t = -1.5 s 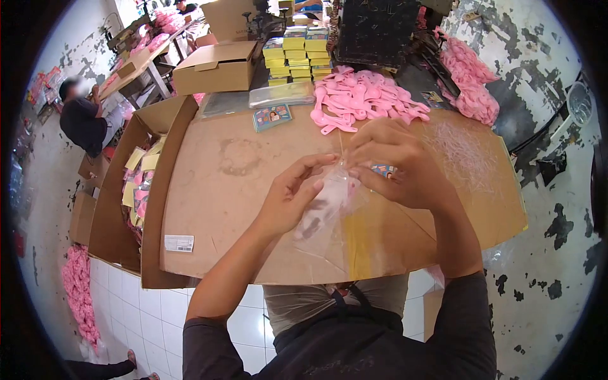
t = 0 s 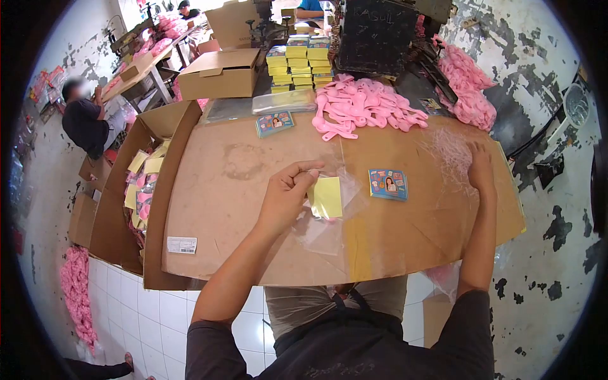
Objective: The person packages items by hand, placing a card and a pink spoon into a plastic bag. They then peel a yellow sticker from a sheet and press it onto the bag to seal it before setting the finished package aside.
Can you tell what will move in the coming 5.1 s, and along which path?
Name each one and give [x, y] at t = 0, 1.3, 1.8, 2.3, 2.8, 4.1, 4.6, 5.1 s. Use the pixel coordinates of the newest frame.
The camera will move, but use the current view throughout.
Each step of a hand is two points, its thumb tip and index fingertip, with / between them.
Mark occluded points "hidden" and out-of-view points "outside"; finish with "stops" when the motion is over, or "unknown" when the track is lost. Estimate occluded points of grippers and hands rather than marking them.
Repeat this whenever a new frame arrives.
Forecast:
clear packet with yellow-backed card and pink spoon: [326, 197] [341, 199] [339, 201] [332, 187] [159, 150] hidden hidden hidden
clear plastic bag: hidden hidden hidden hidden [325, 207] [313, 170] [319, 207] [325, 193]
blue picture card with yellow back: [388, 183] [388, 183] [388, 183] [388, 183] [388, 183] [355, 160] [335, 172] [318, 186]
left hand: [315, 176]/[320, 166] [325, 182]/[329, 173] [322, 183]/[329, 178] [318, 166]/[322, 158] [255, 152]/[263, 146] [318, 175]/[301, 143] [331, 193]/[318, 157] [326, 183]/[322, 163]
right hand: [472, 157]/[468, 141] [353, 175]/[346, 170] [351, 181]/[346, 176] [346, 191]/[338, 177] [396, 179]/[394, 164] [364, 160]/[359, 145] [354, 171]/[343, 153] [344, 138]/[342, 129]

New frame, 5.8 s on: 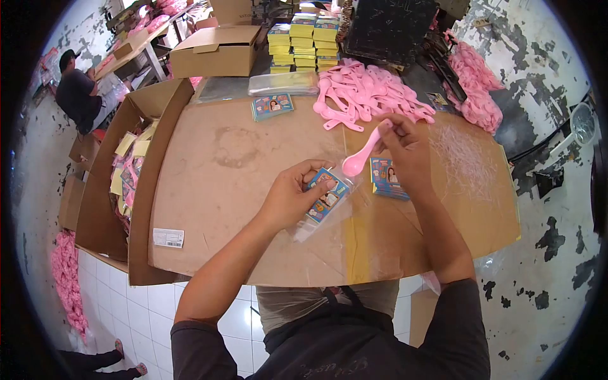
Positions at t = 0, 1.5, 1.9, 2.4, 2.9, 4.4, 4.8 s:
clear plastic bag: [325, 198] [351, 204] [341, 215] [334, 209] [336, 198] [350, 202] [348, 204]
blue picture card with yellow back: [324, 195] [367, 227] [355, 238] [345, 223] [349, 206] [371, 201] [368, 203]
pink plastic spoon: [366, 151] [343, 216] [330, 231] [326, 230] [333, 221] [342, 220] [341, 223]
left hand: [333, 182]/[333, 169] [336, 191]/[343, 171] [331, 190]/[333, 171] [331, 187]/[333, 168] [323, 171]/[323, 160] [329, 188]/[337, 179] [330, 183]/[338, 179]
right hand: [377, 128]/[373, 119] [365, 170]/[361, 155] [347, 182]/[347, 169] [387, 142]/[389, 140] [482, 150]/[487, 134] [361, 178]/[354, 177] [359, 185]/[352, 179]

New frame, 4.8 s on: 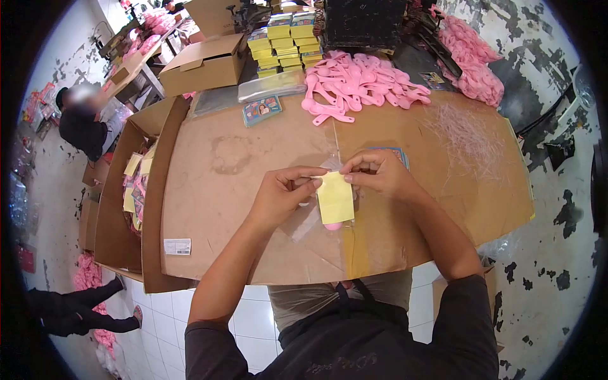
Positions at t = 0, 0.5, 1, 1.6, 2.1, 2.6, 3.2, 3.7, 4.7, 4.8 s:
clear plastic bag: [335, 199] [327, 181] hidden hidden hidden hidden hidden hidden hidden hidden
blue picture card with yellow back: [335, 198] [327, 181] hidden hidden hidden hidden hidden hidden hidden hidden
pink plastic spoon: [333, 218] [326, 203] hidden hidden hidden hidden hidden hidden hidden hidden
clear plastic bag: hidden hidden [316, 200] [318, 198] [321, 176] [319, 170] [309, 188] [315, 202] [312, 208] [311, 208]
blue picture card with yellow back: [394, 156] [394, 156] [394, 156] [363, 165] [334, 199] [322, 208] [339, 162] [326, 181] [315, 187] [314, 187]
left hand: [317, 179]/[326, 174] [313, 180]/[319, 175] [289, 158]/[284, 151] [317, 183]/[313, 164] [310, 173]/[307, 156] [304, 172]/[303, 150] [312, 174]/[304, 146] [321, 189]/[318, 156] [318, 184]/[317, 155] [319, 184]/[317, 153]
right hand: [348, 178]/[341, 172] [347, 177]/[337, 163] [395, 161]/[394, 147] [380, 163]/[380, 157] [347, 200]/[344, 190] [344, 206]/[338, 192] [363, 161]/[362, 137] [356, 166]/[347, 147] [363, 166]/[353, 156] [361, 166]/[351, 155]

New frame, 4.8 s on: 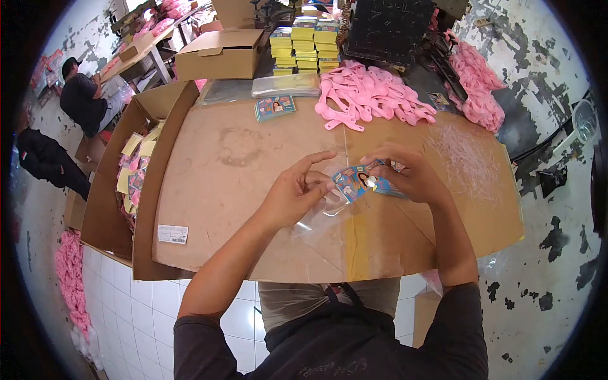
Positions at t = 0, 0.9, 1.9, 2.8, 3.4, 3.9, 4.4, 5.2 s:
clear plastic bag: [324, 207] [331, 193] [327, 191] [338, 197] [348, 198] [350, 198] [347, 204] [347, 204]
blue picture card with yellow back: [356, 181] [330, 194] [324, 189] [336, 195] [346, 201] [349, 202] [346, 210] [347, 209]
pink plastic spoon: hidden hidden [360, 159] [341, 201] [343, 214] [345, 216] [333, 222] [334, 222]
left hand: [333, 185]/[333, 156] [333, 180]/[331, 156] [329, 171]/[329, 164] [332, 180]/[335, 156] [337, 177]/[344, 174] [341, 174]/[348, 168] [340, 184]/[344, 162] [342, 184]/[342, 161]
right hand: [374, 172]/[367, 161] [350, 170]/[345, 164] [372, 161]/[366, 154] [358, 187]/[351, 182] [356, 179]/[357, 169] [363, 158]/[362, 148] [357, 167]/[358, 154] [351, 170]/[346, 146]

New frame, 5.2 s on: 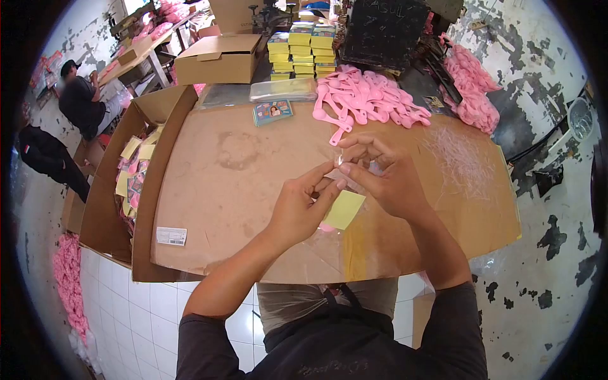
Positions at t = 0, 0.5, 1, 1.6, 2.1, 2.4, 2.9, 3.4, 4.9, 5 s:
clear plastic bag: [343, 203] [341, 212] [334, 199] [328, 190] [333, 192] [340, 192] [347, 201] [346, 198] stops
blue picture card with yellow back: [343, 209] [341, 217] [332, 206] [327, 193] [332, 195] [340, 195] [347, 203] [346, 199] stops
pink plastic spoon: [331, 221] [328, 230] [323, 221] [326, 211] [329, 210] [338, 212] [349, 221] [346, 216] stops
left hand: [338, 185]/[338, 163] [340, 192]/[342, 169] [330, 175]/[332, 161] [315, 158]/[319, 146] [325, 166]/[329, 164] [327, 172]/[330, 168] [324, 169]/[328, 168] [333, 177]/[336, 171] [331, 189]/[337, 171] [330, 186]/[336, 167]
right hand: [346, 171]/[342, 147] [351, 182]/[354, 170] [412, 128]/[411, 128] [481, 160]/[479, 153] [402, 163]/[398, 143] [352, 182]/[346, 172] [357, 178]/[350, 171] [358, 175]/[351, 168] [359, 193]/[351, 175] [357, 195]/[348, 178]

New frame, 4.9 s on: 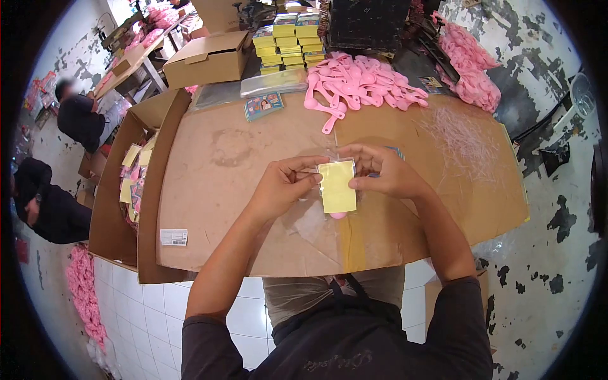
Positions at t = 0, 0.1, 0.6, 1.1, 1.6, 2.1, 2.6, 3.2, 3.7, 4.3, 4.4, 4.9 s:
clear plastic bag: [338, 187] [335, 186] [157, 124] hidden hidden hidden hidden hidden hidden hidden hidden hidden
blue picture card with yellow back: [338, 187] [335, 186] [154, 128] hidden hidden hidden hidden hidden hidden hidden hidden hidden
pink plastic spoon: [338, 208] [335, 206] [165, 113] hidden hidden hidden hidden hidden hidden hidden hidden hidden
clear plastic bag: hidden hidden [317, 194] [322, 193] [314, 153] [316, 175] [326, 197] [321, 192] [320, 194] [314, 184] [318, 185] [327, 199]
blue picture card with yellow back: [382, 163] [382, 163] [382, 163] [385, 161] [352, 168] [356, 159] [326, 194] [318, 188] [321, 192] [313, 185] [317, 186] [327, 198]
bunch of pink plastic spoons: [358, 83] [358, 83] [358, 83] [358, 83] [358, 83] [358, 83] [358, 83] [355, 82] [343, 107] stops
pink plastic spoon: hidden hidden hidden hidden hidden hidden hidden hidden [351, 167] [363, 184] [362, 182] [355, 142]
left hand: [322, 179]/[327, 160] [320, 176]/[326, 156] [174, 141]/[187, 124] [318, 172]/[311, 163] [307, 154]/[304, 134] [325, 172]/[317, 141] [329, 175]/[326, 148] [323, 171]/[322, 156] [324, 176]/[326, 163] [310, 159]/[315, 149] [312, 162]/[317, 151] [328, 181]/[332, 166]
right hand: [351, 181]/[342, 163] [350, 184]/[340, 166] [388, 149]/[388, 132] [392, 152]/[393, 144] [360, 169]/[355, 160] [366, 156]/[360, 140] [345, 170]/[340, 161] [352, 78]/[362, 67] [349, 119]/[351, 99] [363, 190]/[364, 180] [366, 191]/[365, 178] [355, 137]/[358, 107]

